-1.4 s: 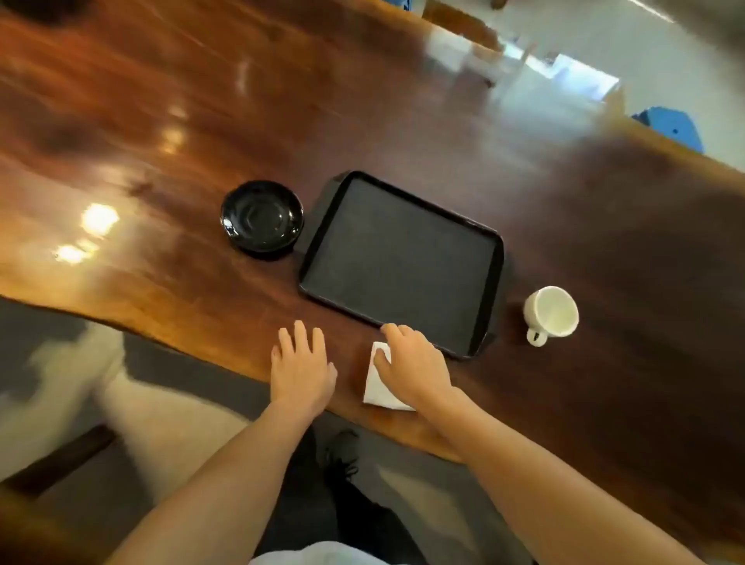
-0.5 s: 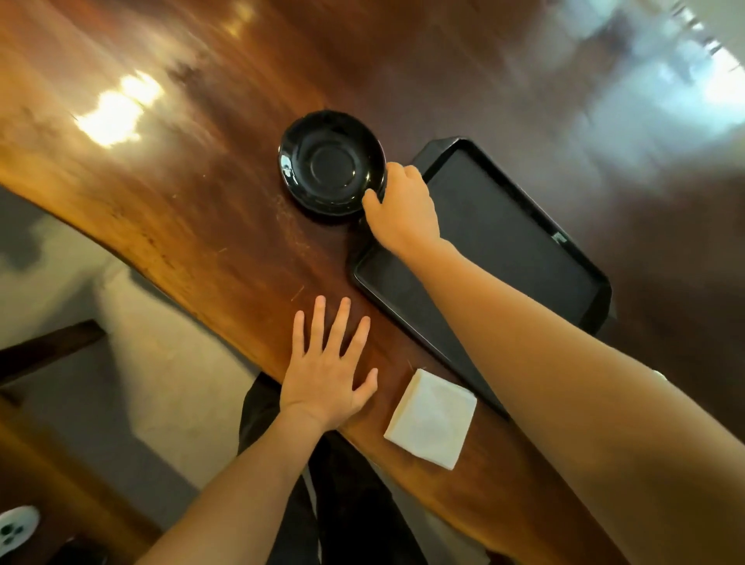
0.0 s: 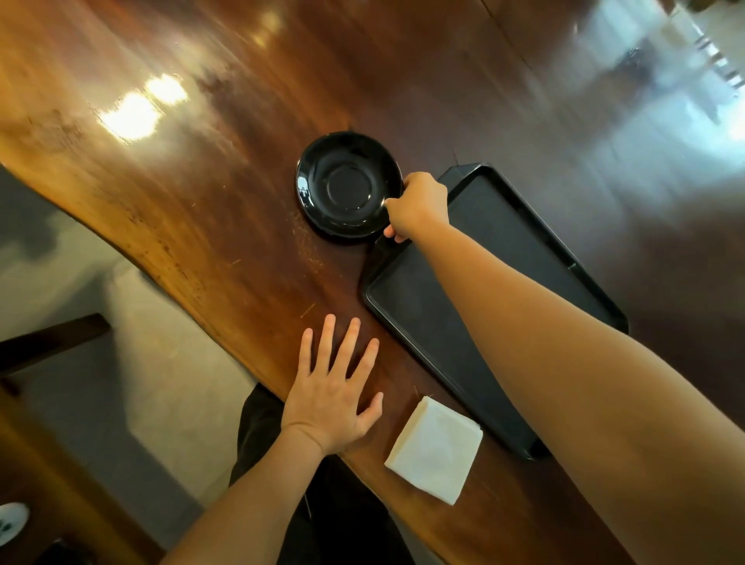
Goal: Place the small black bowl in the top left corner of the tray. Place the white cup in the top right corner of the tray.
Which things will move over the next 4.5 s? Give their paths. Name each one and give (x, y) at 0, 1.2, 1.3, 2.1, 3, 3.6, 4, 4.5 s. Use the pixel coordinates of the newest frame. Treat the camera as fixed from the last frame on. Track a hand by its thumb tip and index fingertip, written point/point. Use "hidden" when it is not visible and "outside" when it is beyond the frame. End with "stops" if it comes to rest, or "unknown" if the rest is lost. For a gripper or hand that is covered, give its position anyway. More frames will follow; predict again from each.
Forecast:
small black bowl: (349, 184) (371, 211) (384, 217) (480, 233) (488, 240) stops
left hand: (379, 397)/(368, 340) (378, 393)/(367, 338) (380, 392)/(367, 337) (380, 388)/(364, 334) (380, 387)/(365, 334) (381, 388)/(360, 335) (398, 380)/(365, 333) (399, 380)/(368, 334)
right hand: (398, 205)/(396, 202) (409, 244)/(404, 236) (421, 254)/(413, 247) (490, 276)/(487, 272) (489, 310)/(481, 306) (574, 437)/(565, 426) (626, 482)/(622, 479) (639, 462)/(622, 465)

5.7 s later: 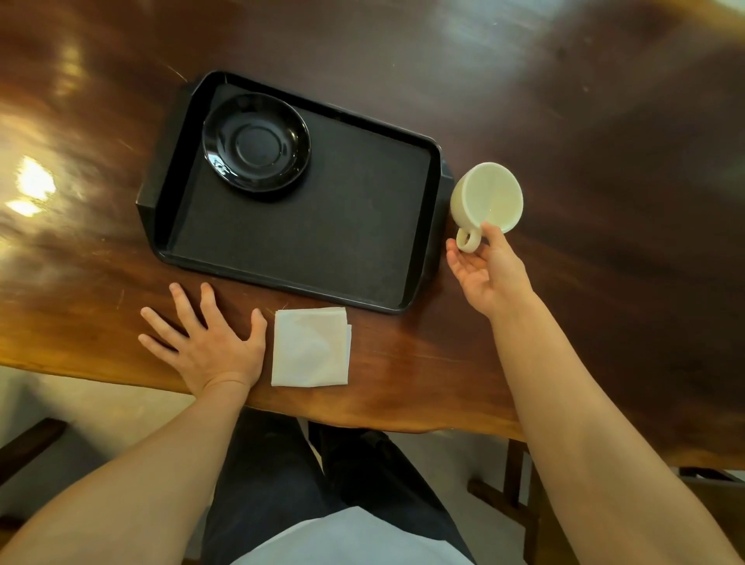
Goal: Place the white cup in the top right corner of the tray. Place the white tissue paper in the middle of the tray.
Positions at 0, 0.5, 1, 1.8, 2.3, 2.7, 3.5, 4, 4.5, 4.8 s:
white cup: (487, 199) (437, 178) (397, 171) (388, 168) stops
folded white tissue paper: (311, 347) (311, 347) (311, 347) (311, 347) (311, 347) (296, 357) (308, 370) (307, 378) (316, 312) (324, 254)
right hand: (476, 225)/(470, 234) (429, 204)/(424, 216) (390, 195)/(388, 208) (380, 192)/(383, 211) (286, 348)/(274, 297) (294, 348)/(285, 300) (299, 353)/(291, 309) (299, 351)/(286, 328) (316, 295)/(315, 284) (333, 238)/(330, 228)

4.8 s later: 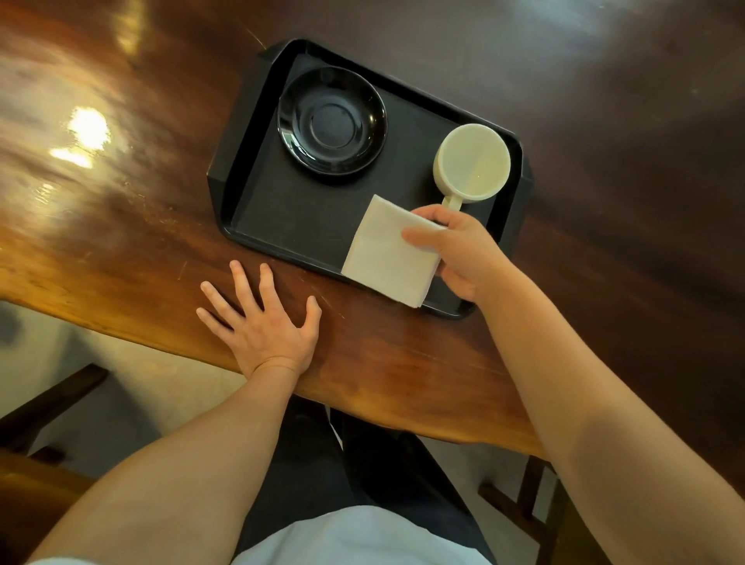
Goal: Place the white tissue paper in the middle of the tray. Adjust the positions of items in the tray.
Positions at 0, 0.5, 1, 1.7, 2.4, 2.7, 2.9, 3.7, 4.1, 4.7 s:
small black bowl: (332, 121) (332, 121) (332, 121) (332, 121) (332, 121) (332, 121) (332, 121) (332, 121) (332, 121) (324, 100)
white cup: (471, 164) (471, 164) (471, 164) (469, 160) (495, 152) stops
folded white tissue paper: (393, 250) (373, 227) (370, 236) (367, 242) stops
right hand: (405, 235)/(403, 224) (386, 211)/(383, 202) (395, 225)/(402, 199) (447, 194)/(433, 204) (477, 192)/(470, 196) (476, 190)/(471, 194) (483, 199)/(488, 202) (362, 178)/(361, 180) (358, 166)/(362, 172) (349, 152)/(352, 151)

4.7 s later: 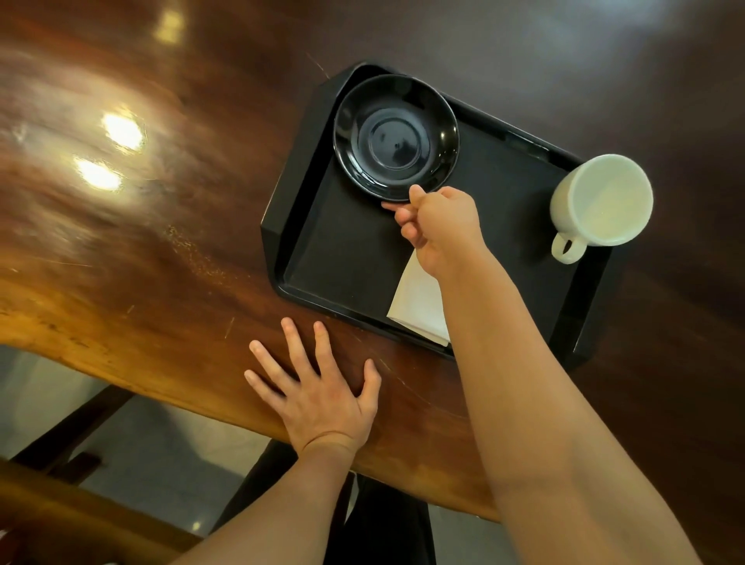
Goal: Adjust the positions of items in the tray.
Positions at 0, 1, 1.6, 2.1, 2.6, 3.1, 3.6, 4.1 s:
folded white tissue paper: (423, 301) (423, 301) (429, 293) (434, 294) (457, 275) (467, 285) (458, 278) (457, 292)
right hand: (420, 197)/(424, 198) (471, 277)/(476, 252) (476, 280)/(468, 266) (480, 284)/(468, 271) (497, 289)/(499, 277) (510, 305)/(511, 296) (498, 302)/(506, 291) (494, 352)/(504, 333)

